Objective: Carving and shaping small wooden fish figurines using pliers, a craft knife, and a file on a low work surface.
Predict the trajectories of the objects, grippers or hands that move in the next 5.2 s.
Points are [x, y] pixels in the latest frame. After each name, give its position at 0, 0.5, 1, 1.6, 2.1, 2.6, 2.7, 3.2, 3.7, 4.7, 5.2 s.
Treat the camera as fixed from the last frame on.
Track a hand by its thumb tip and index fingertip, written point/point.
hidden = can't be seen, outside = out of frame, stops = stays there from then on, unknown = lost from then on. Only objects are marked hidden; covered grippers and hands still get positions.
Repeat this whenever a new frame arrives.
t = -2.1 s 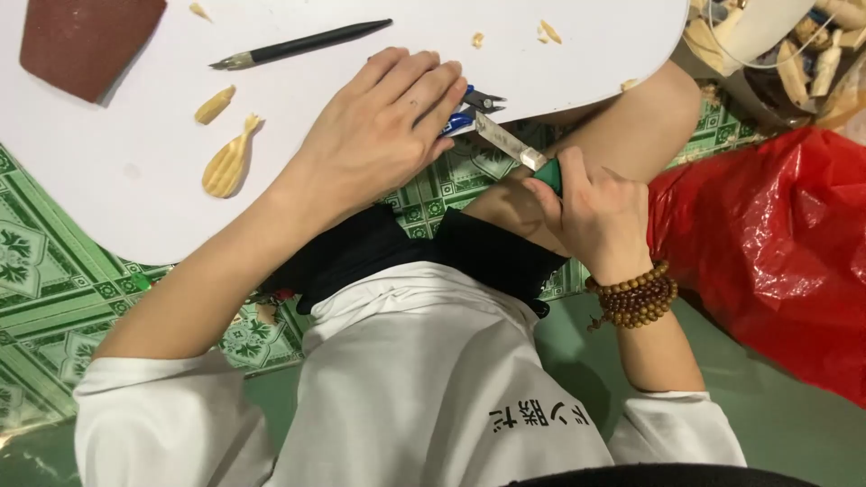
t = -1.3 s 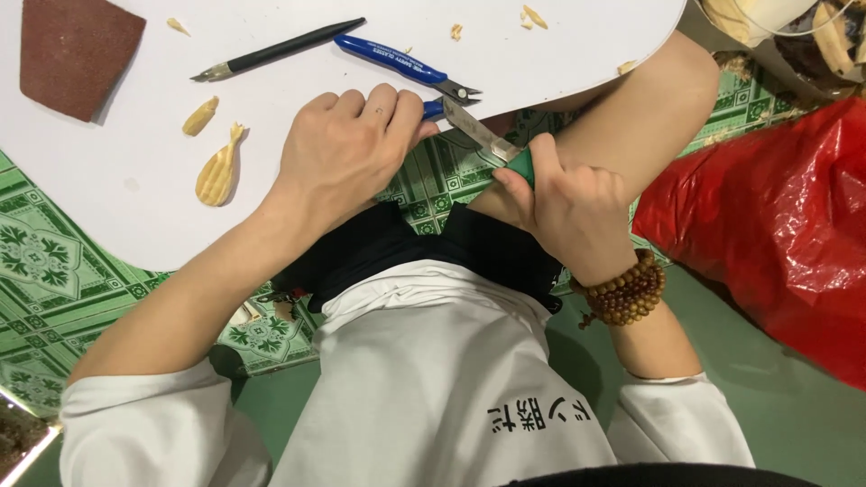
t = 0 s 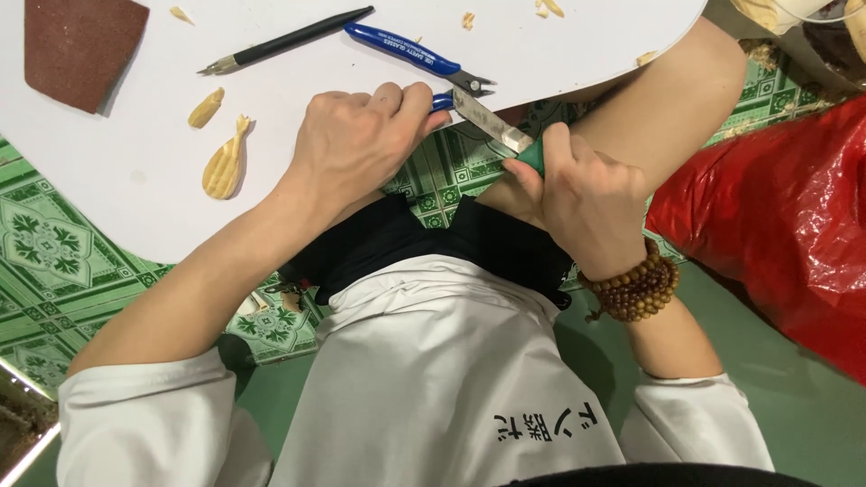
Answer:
green-handled utility knife: [534, 156] [534, 149] [542, 152] [543, 163] [533, 156] [536, 153] [534, 151] [535, 144] [552, 156] [539, 149] [539, 145]
right hand: [499, 162]/[567, 167] [500, 161]/[567, 159] [536, 162]/[563, 176] [521, 171]/[557, 168] [503, 164]/[563, 164] [507, 165]/[571, 168] [504, 163]/[568, 165] [503, 160]/[566, 152] [547, 161]/[541, 154] [528, 149]/[554, 131] [523, 136]/[538, 129]

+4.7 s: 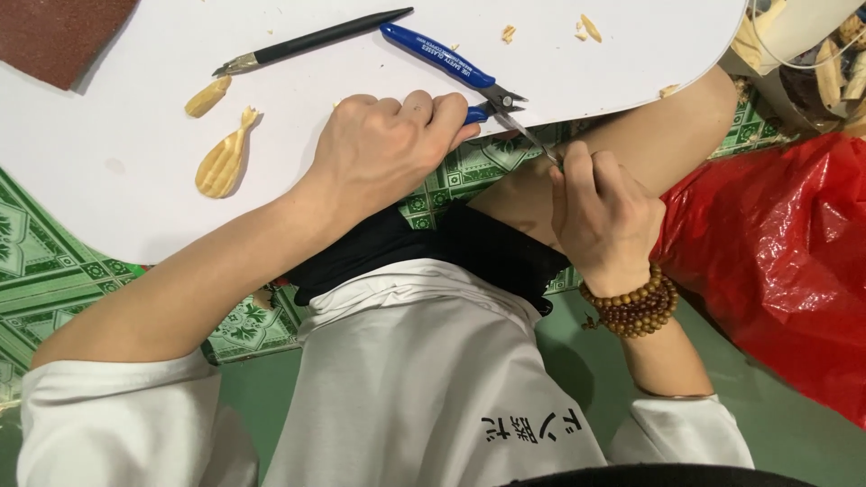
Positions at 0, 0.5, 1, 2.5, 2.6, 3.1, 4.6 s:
right hand: [554, 168]/[578, 151] [551, 155]/[564, 148] [528, 165]/[555, 138] [559, 159]/[567, 148] [560, 160]/[566, 149] [564, 159]/[568, 150] [571, 167]/[577, 164]

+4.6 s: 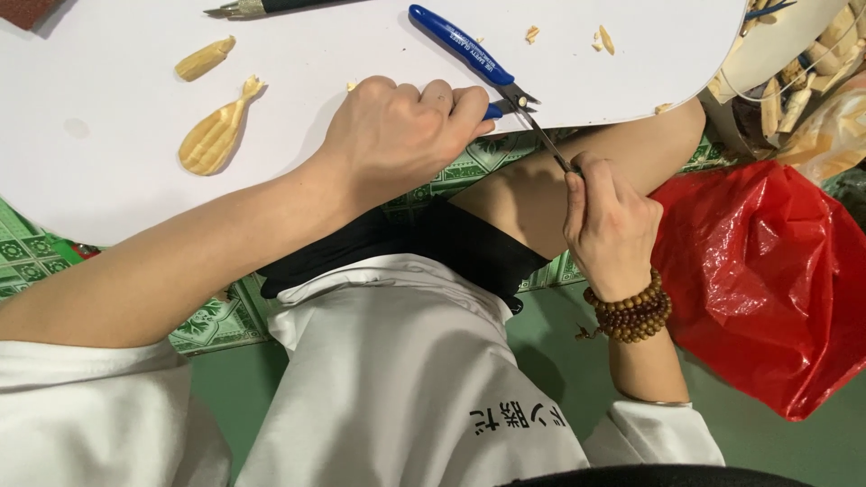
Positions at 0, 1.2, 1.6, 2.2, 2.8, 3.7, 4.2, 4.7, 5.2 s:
green-handled utility knife: [574, 172] [567, 163] [593, 172] [570, 170] [569, 173] [559, 176] [550, 192] [570, 184] [574, 185]
right hand: [576, 173]/[579, 170] [565, 167]/[571, 163] [593, 176]/[581, 156] [566, 172]/[571, 160] [568, 176]/[566, 164] [549, 180]/[568, 183] [535, 195]/[555, 162] [526, 182]/[563, 158] [533, 180]/[567, 155]

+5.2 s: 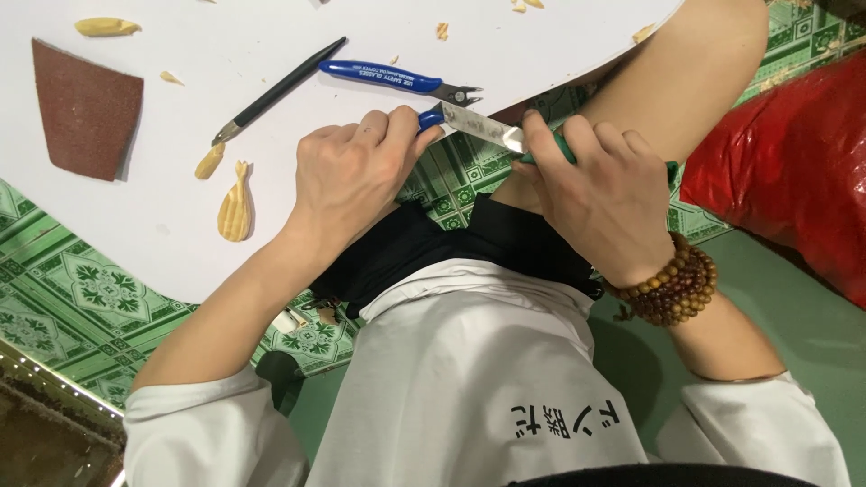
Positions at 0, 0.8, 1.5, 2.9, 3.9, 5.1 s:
blue-handled cutting pliers: [428, 96] [429, 99] [429, 99] [425, 94] [388, 207] [364, 285]
green-handled utility knife: [555, 149] [570, 150] [542, 140] [553, 137] [487, 230] [518, 281]
left hand: [442, 130]/[387, 149] [443, 130]/[388, 146] [437, 127]/[386, 147] [436, 112]/[385, 139] [331, 246]/[383, 258] [392, 298]/[384, 273]
right hand: [510, 157]/[533, 120] [528, 175]/[569, 125] [527, 149]/[558, 138] [548, 141]/[567, 142] [424, 230]/[439, 203] [503, 317]/[494, 237]

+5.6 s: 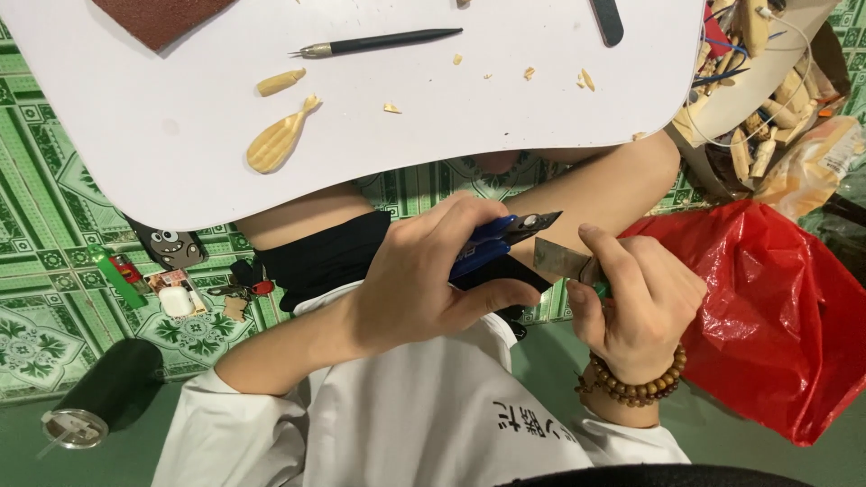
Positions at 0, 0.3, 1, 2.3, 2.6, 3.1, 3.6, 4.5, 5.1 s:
blue-handled cutting pliers: [498, 235] [501, 241] [486, 228] [468, 254] [459, 258] [453, 252] [441, 191] [484, 108] [482, 107]
green-handled utility knife: [595, 272] [606, 284] [599, 264] [606, 285] [597, 281] [593, 289] [596, 236] [540, 181] [536, 180]
left hand: [537, 300]/[505, 224] [539, 292]/[501, 223] [519, 258]/[489, 214] [486, 277]/[492, 251] [469, 276]/[456, 291] [463, 271]/[438, 284] [457, 214]/[438, 203] [481, 115]/[500, 84] [463, 109]/[496, 85]
right hand: [581, 286]/[588, 232] [585, 286]/[599, 232] [577, 266]/[588, 217] [590, 285]/[590, 252] [596, 286]/[595, 276] [585, 288]/[597, 292] [562, 242]/[576, 217] [544, 193]/[549, 137] [541, 201]/[547, 142]

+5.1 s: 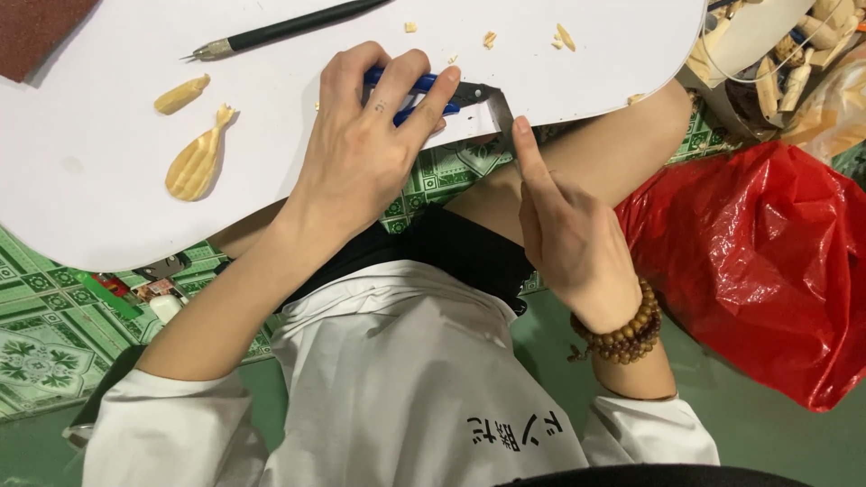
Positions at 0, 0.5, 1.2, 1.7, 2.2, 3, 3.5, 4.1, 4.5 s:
green-handled utility knife: [521, 162] [516, 153] [522, 149] outside outside [642, 3] stops
flat black file: hidden hidden hidden outside outside [507, 119] [519, 125] [520, 124] [540, 81]
left hand: [421, 94]/[451, 66] [434, 94]/[453, 63] [439, 99]/[458, 65] [433, 109]/[451, 83] [441, 111]/[447, 88] [445, 105]/[442, 79] [439, 101]/[436, 75] [430, 98]/[428, 69] [435, 103]/[430, 74]
right hand: [525, 193]/[526, 124] [529, 184]/[527, 120] [533, 177]/[530, 112] outside outside [550, 192]/[529, 140] [560, 205]/[531, 146] [549, 201]/[529, 141] [565, 144]/[548, 75]

